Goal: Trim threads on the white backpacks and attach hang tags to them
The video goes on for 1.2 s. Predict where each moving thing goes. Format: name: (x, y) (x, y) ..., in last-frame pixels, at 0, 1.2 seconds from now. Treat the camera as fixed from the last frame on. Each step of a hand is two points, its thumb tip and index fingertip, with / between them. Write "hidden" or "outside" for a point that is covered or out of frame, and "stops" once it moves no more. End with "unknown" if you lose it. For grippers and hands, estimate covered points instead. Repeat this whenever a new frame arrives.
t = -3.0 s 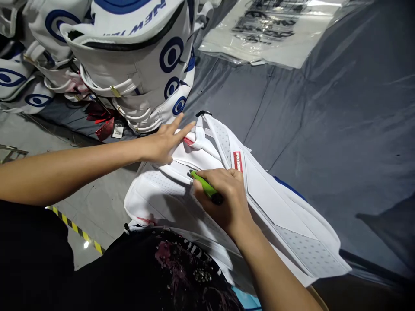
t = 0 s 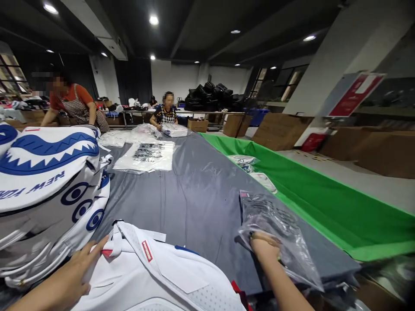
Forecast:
white backpack with blue shark print: (159, 276) outside
clear plastic bag of tags: (276, 233) (217, 243)
left hand: (81, 287)/(105, 238) (122, 298)/(128, 277)
right hand: (252, 233)/(248, 235) (157, 273)/(148, 279)

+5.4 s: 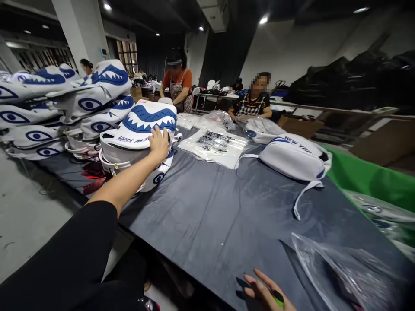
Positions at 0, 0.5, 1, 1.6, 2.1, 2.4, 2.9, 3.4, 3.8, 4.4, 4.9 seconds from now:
white backpack with blue shark print: (143, 130) (129, 113) (165, 270) (163, 248) (165, 247) (166, 241) (175, 229) (175, 215) stops
green pen-shaped trimming tool: hidden (261, 308) (248, 309) (223, 284) (185, 264) (204, 283) (237, 301) (233, 263) (232, 257) (232, 252) (232, 252)
left hand: (168, 146)/(164, 130) (132, 87)/(121, 84) (134, 215)/(138, 209) (179, 276)/(189, 267) (215, 245)/(209, 232) (215, 214)/(208, 205) (205, 241)/(203, 233) (204, 237)/(201, 237) stops

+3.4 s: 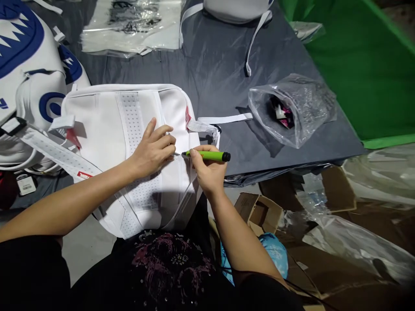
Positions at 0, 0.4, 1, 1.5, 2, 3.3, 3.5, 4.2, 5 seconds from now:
white backpack with blue shark print: (130, 155) (129, 153) (128, 150) (130, 152) (132, 154) (157, 225) (147, 233) (158, 196) (149, 192)
green pen-shaped trimming tool: (207, 155) (205, 151) (204, 146) (203, 147) (204, 141) (167, 190) (154, 200) (163, 198) (155, 169)
left hand: (173, 153)/(170, 154) (173, 153)/(170, 155) (174, 152)/(171, 154) (174, 152)/(171, 153) (174, 152)/(172, 153) (136, 188)/(137, 184) (113, 181)/(112, 167) (141, 167)/(156, 128) (145, 150)/(152, 130)
right hand: (191, 149)/(194, 153) (188, 147)/(191, 152) (186, 143)/(190, 151) (187, 142)/(190, 149) (186, 142)/(190, 149) (150, 185)/(142, 172) (143, 193)/(127, 186) (153, 195)/(142, 188) (148, 174)/(148, 173)

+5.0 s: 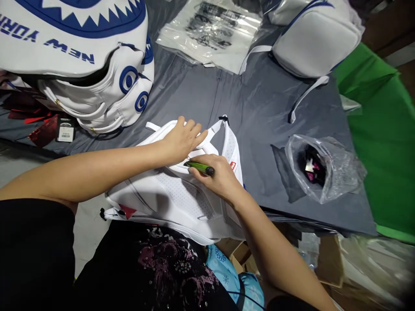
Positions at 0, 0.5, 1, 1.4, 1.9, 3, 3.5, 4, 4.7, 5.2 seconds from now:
white backpack with blue shark print: (178, 186) (177, 183) (182, 181) (183, 183) (179, 181) (187, 186) (194, 188) (192, 188) (190, 189) (189, 186)
green pen-shaped trimming tool: (200, 168) (202, 169) (203, 168) (199, 168) (194, 166) (197, 172) (186, 165) (184, 162) (181, 161) (178, 159)
left hand: (191, 147)/(206, 132) (192, 151)/(205, 134) (191, 150)/(206, 134) (190, 147)/(205, 135) (188, 146)/(203, 136) (172, 158)/(201, 126) (165, 147)/(198, 123) (160, 149)/(185, 115) (162, 150)/(190, 114) (160, 149)/(187, 115)
right hand: (191, 169)/(189, 168) (194, 168)/(191, 165) (194, 167)/(189, 162) (190, 164)/(188, 162) (187, 164)/(187, 161) (190, 169)/(188, 164) (179, 163)/(178, 156) (178, 162)/(177, 154) (175, 159)/(174, 153) (170, 157)/(169, 152)

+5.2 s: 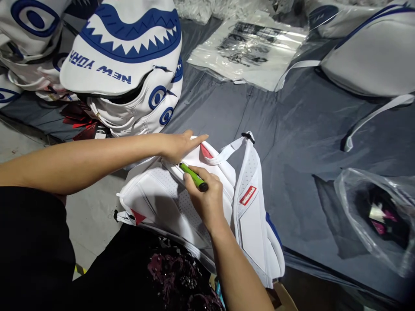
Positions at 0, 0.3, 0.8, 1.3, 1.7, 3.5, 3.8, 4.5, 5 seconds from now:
white backpack with blue shark print: (202, 207) (201, 208) (199, 207) (199, 207) (199, 206) (217, 183) (214, 187) (218, 186) (217, 180)
green pen-shaped trimming tool: (194, 177) (194, 177) (193, 178) (194, 178) (195, 177) hidden (384, 242) (382, 248) (380, 252)
clear plastic bag of tags: (379, 218) (379, 218) (379, 218) (379, 218) (379, 218) hidden (410, 228) outside outside
left hand: (177, 164)/(210, 133) (176, 161)/(208, 135) (177, 162)/(208, 135) (177, 161)/(207, 136) (178, 160)/(207, 136) (172, 155)/(201, 135) (175, 154)/(204, 135) (177, 156)/(205, 133) (176, 158)/(205, 133)

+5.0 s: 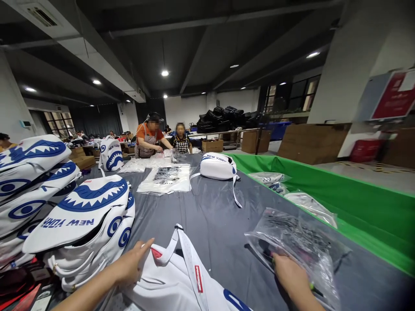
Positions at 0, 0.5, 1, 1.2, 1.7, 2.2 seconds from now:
white backpack with blue shark print: (178, 283) outside outside outside outside outside
green pen-shaped trimming tool: (312, 286) (219, 251) (192, 256) (185, 252) (171, 259) hidden
clear plastic bag of tags: (298, 246) (287, 254) stops
black hang tag: hidden (196, 246) (159, 255) (158, 262) (157, 263) (142, 294)
left hand: (133, 275)/(152, 238) (172, 245)/(175, 233) (154, 255)/(155, 257) (144, 274)/(151, 267) (125, 300)/(120, 263) (120, 306)/(118, 271)
right hand: (278, 257)/(271, 259) (205, 245)/(204, 250) (174, 254)/(179, 259) (165, 254)/(171, 258) (162, 263)/(159, 262) (150, 286)/(148, 292)

